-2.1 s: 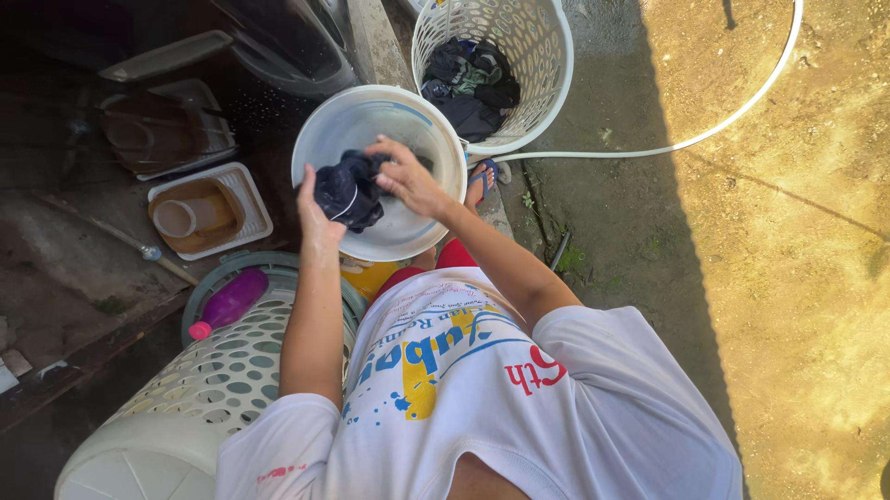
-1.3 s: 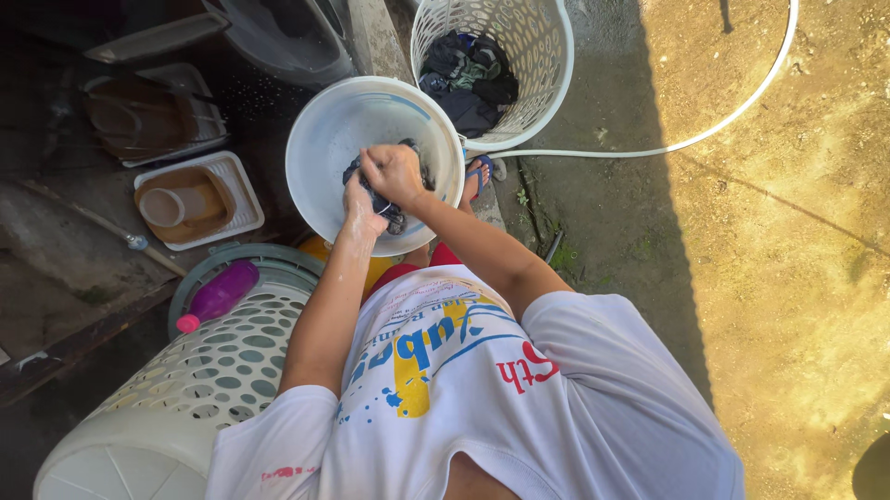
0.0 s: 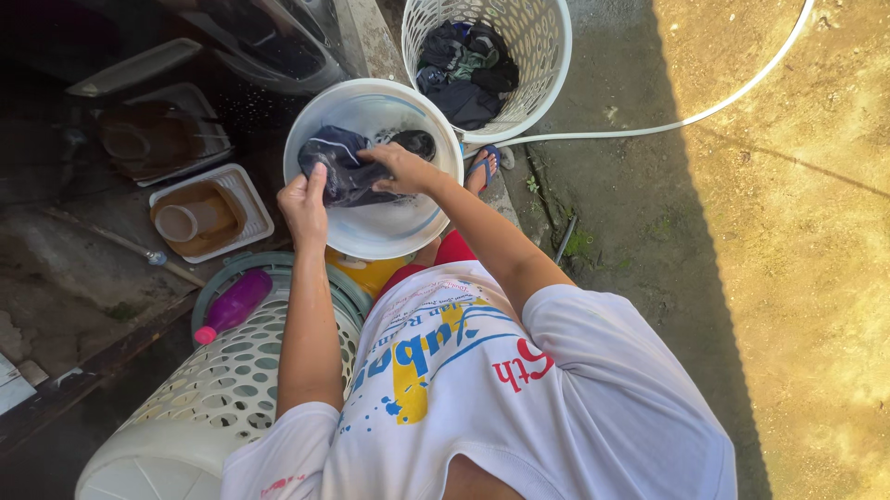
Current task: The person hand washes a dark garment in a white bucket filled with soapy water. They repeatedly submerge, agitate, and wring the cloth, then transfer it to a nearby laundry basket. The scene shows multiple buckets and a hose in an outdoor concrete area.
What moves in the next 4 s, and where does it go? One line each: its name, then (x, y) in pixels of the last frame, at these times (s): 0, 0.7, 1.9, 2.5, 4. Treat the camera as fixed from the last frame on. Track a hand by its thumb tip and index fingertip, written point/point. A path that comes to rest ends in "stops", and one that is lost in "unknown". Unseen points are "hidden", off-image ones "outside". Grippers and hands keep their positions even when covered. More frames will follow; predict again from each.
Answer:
dark navy garment: (350, 165) (379, 171) (352, 173) (395, 170) (396, 166)
left hand: (315, 168)/(323, 185) (351, 158)/(374, 153) (288, 174)/(328, 157) (368, 164)/(390, 154) (367, 174)/(378, 169)
right hand: (374, 186)/(358, 155) (351, 193)/(355, 192) (381, 199)/(380, 184) (355, 192)/(368, 197) (349, 190)/(358, 190)

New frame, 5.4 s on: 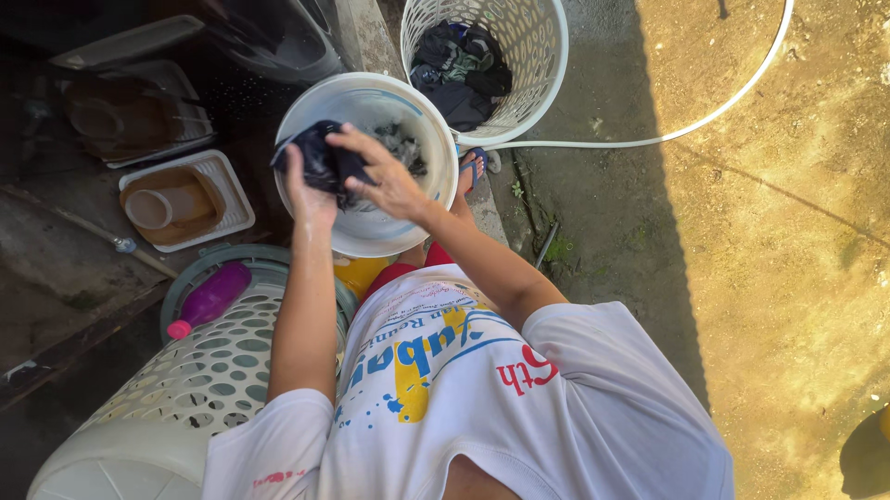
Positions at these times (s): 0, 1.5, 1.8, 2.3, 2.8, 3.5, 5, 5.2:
dark navy garment: (331, 160) (377, 185) (362, 159) (374, 164) (383, 166) (358, 176) (373, 188) (361, 160)
left hand: (281, 157)/(317, 142) (323, 161)/(364, 152) (274, 176)/(341, 158) (342, 153)/(366, 152) (342, 164)/(365, 161) (284, 169)/(331, 151) (329, 157)/(371, 157) (281, 160)/(337, 147)
right hand: (354, 196)/(345, 164) (377, 145)/(392, 154) (392, 176)/(377, 149) (336, 188)/(355, 196) (341, 171)/(354, 179) (416, 154)/(387, 130) (376, 137)/(386, 140) (420, 144)/(400, 109)

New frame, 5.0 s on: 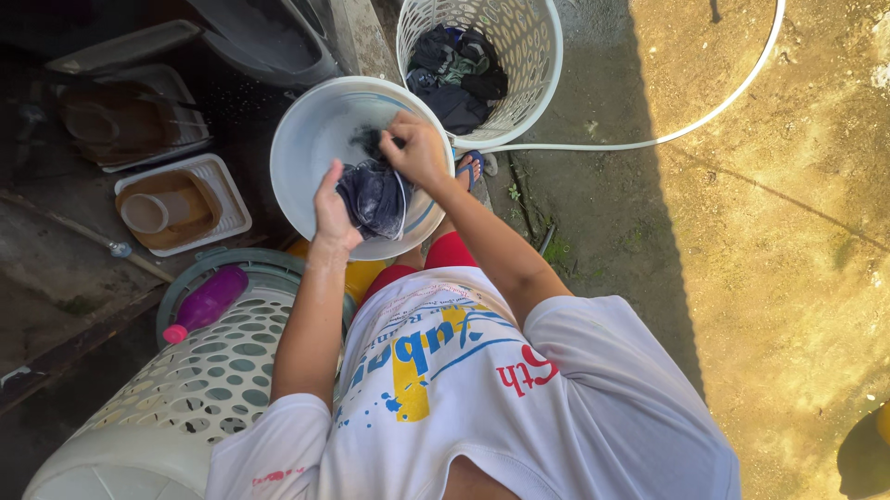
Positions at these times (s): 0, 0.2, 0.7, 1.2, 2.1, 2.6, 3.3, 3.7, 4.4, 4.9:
dark navy garment: (374, 192) (362, 163) (364, 175) (375, 165) (367, 159) (369, 173) (378, 177) (372, 179) (362, 170) (386, 169)
left hand: (330, 161)/(371, 161) (282, 164)/(338, 151) (310, 147)/(343, 135) (339, 155)/(368, 153) (340, 173)/(341, 181) (335, 162)/(358, 153) (347, 163)/(374, 166) (381, 195)/(364, 186) (319, 152)/(343, 147) (333, 155)/(358, 154)
right hand: (377, 141)/(387, 144) (420, 148)/(400, 113) (325, 217)/(341, 205) (345, 183)/(351, 187) (390, 152)/(393, 144) (324, 197)/(351, 197) (343, 201)/(358, 204) (377, 169)/(386, 169) (325, 211)/(334, 201) (343, 173)/(357, 185)

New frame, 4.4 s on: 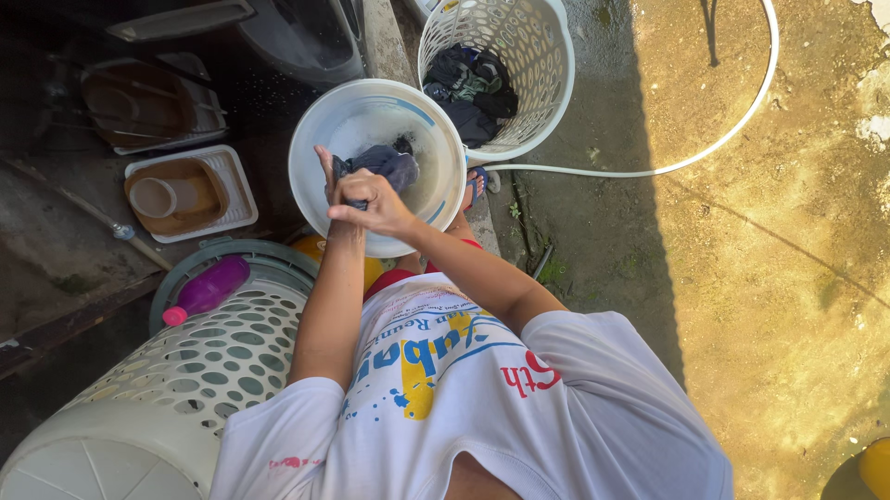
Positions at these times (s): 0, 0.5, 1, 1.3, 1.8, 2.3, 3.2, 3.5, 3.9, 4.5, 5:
dark navy garment: (374, 171) (396, 173) (363, 169) (373, 162) (389, 170) (386, 192) (389, 179) (388, 185) (396, 179) (353, 158) (393, 186)
left hand: (332, 151)/(355, 148) (345, 155)/(369, 156) (353, 165)/(364, 162) (329, 154)/(353, 148) (357, 170)/(381, 165) (350, 172)/(379, 175) (358, 165)/(379, 161) (361, 167)/(390, 166) (349, 172)/(394, 184) (295, 153)/(335, 142) (355, 167)/(377, 165)
right hand: (337, 205)/(346, 197) (355, 172)/(368, 185) (375, 207)/(378, 169) (348, 210)/(360, 211) (363, 180)/(369, 185) (384, 156)/(389, 160) (358, 165)/(370, 171) (361, 192)/(368, 191) (366, 187)/(378, 184) (389, 191)/(390, 168) (362, 169)/(372, 181)

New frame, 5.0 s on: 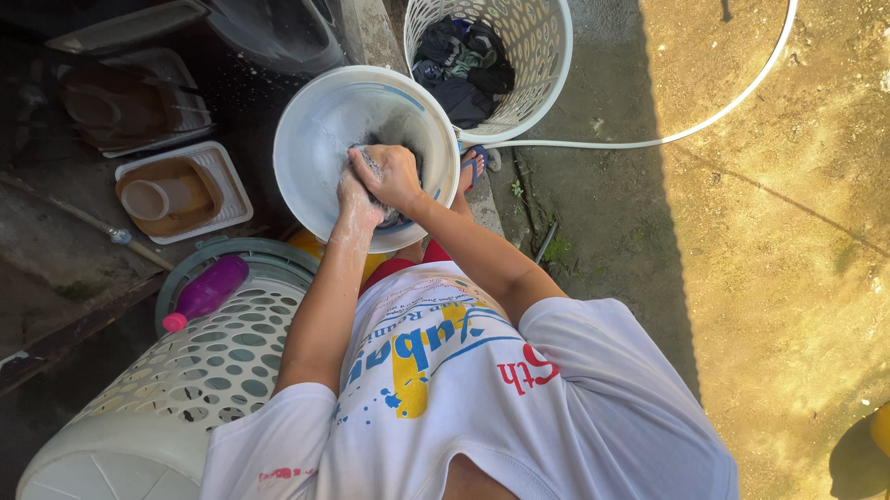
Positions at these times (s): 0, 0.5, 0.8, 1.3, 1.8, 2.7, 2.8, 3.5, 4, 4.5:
dark navy garment: (384, 181) (379, 172) (361, 177) (349, 170) (330, 175) (377, 190) (367, 178) (335, 171) (361, 172) (327, 163)
left hand: (345, 162)/(368, 158) (349, 153)/(379, 150) (295, 157)/(350, 149) (286, 155)/(320, 144) (231, 171)/(296, 145) (328, 149)/(363, 148) (303, 142)/(359, 138) (247, 158)/(317, 138) (328, 160)/(328, 158) (249, 160)/(308, 137)
right hand: (348, 167)/(360, 178) (343, 191)/(362, 198) (397, 137)/(401, 131) (360, 154)/(361, 158) (369, 178)/(380, 180) (360, 131)/(369, 140) (389, 129)/(383, 122) (386, 169)/(373, 154) (389, 121)/(387, 129) (385, 163)/(379, 154)

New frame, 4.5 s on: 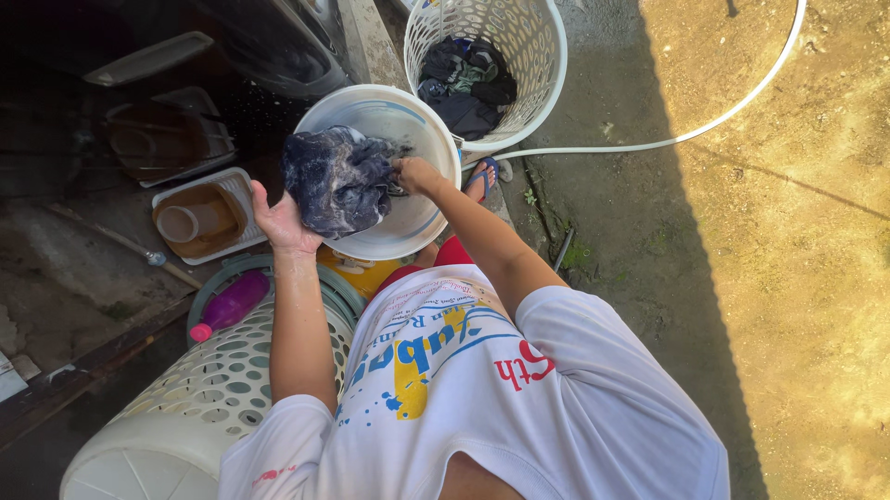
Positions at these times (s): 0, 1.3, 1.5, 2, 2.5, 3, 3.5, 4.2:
dark navy garment: (338, 179) (386, 175) (383, 170) (399, 191) (375, 161) (379, 167) (400, 164) (393, 140)
left hand: (261, 179)/(317, 155) (352, 167)/(373, 158) (353, 170)/(371, 159) (368, 167)/(378, 165) (386, 190)/(358, 157) (391, 181)/(379, 155) (363, 161)/(371, 157) (377, 184)/(365, 171)
right hand: (395, 176)/(390, 168) (350, 160)/(365, 169) (347, 177)/(357, 183) (393, 134)/(404, 141) (383, 144)/(379, 125) (387, 163)/(380, 155) (437, 148)/(423, 137) (404, 87)/(402, 82)

